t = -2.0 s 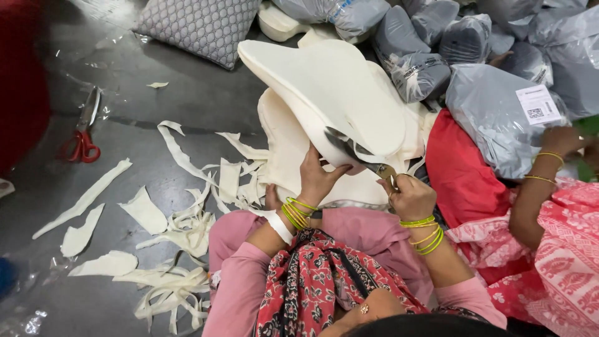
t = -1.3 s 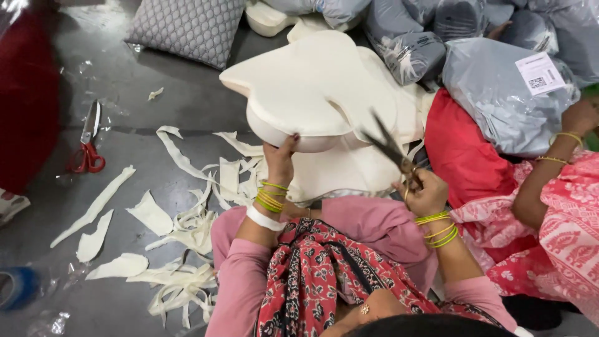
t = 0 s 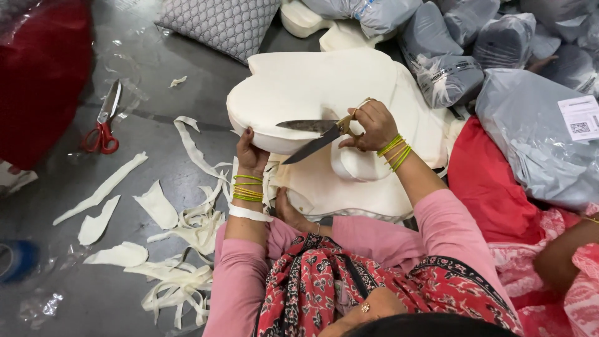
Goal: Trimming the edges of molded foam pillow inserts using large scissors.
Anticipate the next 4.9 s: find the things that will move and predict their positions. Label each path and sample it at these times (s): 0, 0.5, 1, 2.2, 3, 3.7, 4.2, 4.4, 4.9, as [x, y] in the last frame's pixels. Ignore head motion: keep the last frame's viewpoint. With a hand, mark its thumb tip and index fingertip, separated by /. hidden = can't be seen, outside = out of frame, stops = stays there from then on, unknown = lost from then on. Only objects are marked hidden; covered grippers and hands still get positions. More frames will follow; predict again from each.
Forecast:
large brass-handled scissors: [335, 127] [327, 125] [340, 132] [366, 150] [368, 148] [360, 180] [344, 181] [353, 184] [355, 185]
white U-notched foam pillow insert: [323, 98] [317, 95] [317, 95] [319, 100] [320, 97] [321, 103] [330, 104] [336, 107] [344, 103]
left hand: [250, 130]/[257, 115] [243, 129]/[251, 113] [254, 128]/[255, 112] [297, 137]/[282, 120] [307, 144]/[288, 119] [265, 138]/[272, 127] [305, 161]/[306, 146] [317, 168]/[312, 151] [320, 169]/[319, 151]
right hand: [337, 146]/[351, 112] [329, 140]/[346, 114] [346, 143]/[367, 131] [370, 161]/[394, 161] [377, 156]/[391, 159] [357, 208]/[354, 207] [331, 201]/[334, 210] [336, 201]/[341, 210] [337, 201]/[345, 212]

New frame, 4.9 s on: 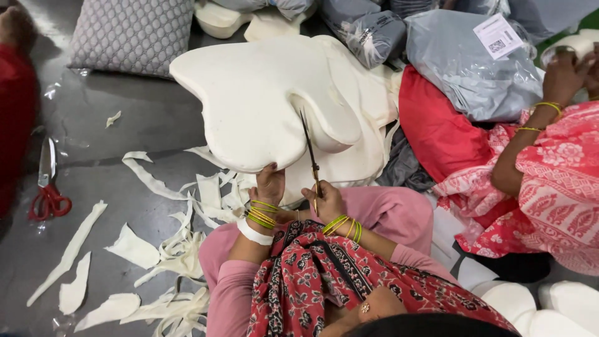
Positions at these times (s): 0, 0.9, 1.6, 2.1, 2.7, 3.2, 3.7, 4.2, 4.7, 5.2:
large brass-handled scissors: [314, 168] [345, 174] [341, 175] [346, 171] [339, 173] [341, 173] [330, 172] [316, 171] [359, 161] [353, 160]
white U-notched foam pillow insert: [267, 94] [263, 101] [261, 109] [261, 109] [261, 109] [256, 110] [308, 86] outside hidden hidden
small thin foam scrap: [335, 96] [335, 96] [335, 96] [312, 110] hidden hidden hidden hidden hidden hidden
left hand: [274, 166]/[267, 147] [212, 154]/[217, 149] [195, 239]/[190, 234] [316, 129]/[317, 117] [261, 172]/[253, 165] [271, 131]/[277, 130] [267, 136]/[265, 111] [550, 316]/[571, 268] [252, 138]/[261, 124] [269, 141]/[256, 144]
right hand: [303, 191]/[315, 197] [337, 195]/[341, 199] [334, 192]/[337, 200] [338, 188]/[342, 195] [331, 188]/[334, 197] [332, 185]/[332, 193] [333, 169]/[333, 180] [367, 179]/[345, 185] [350, 176]/[351, 184] [345, 174]/[345, 183]

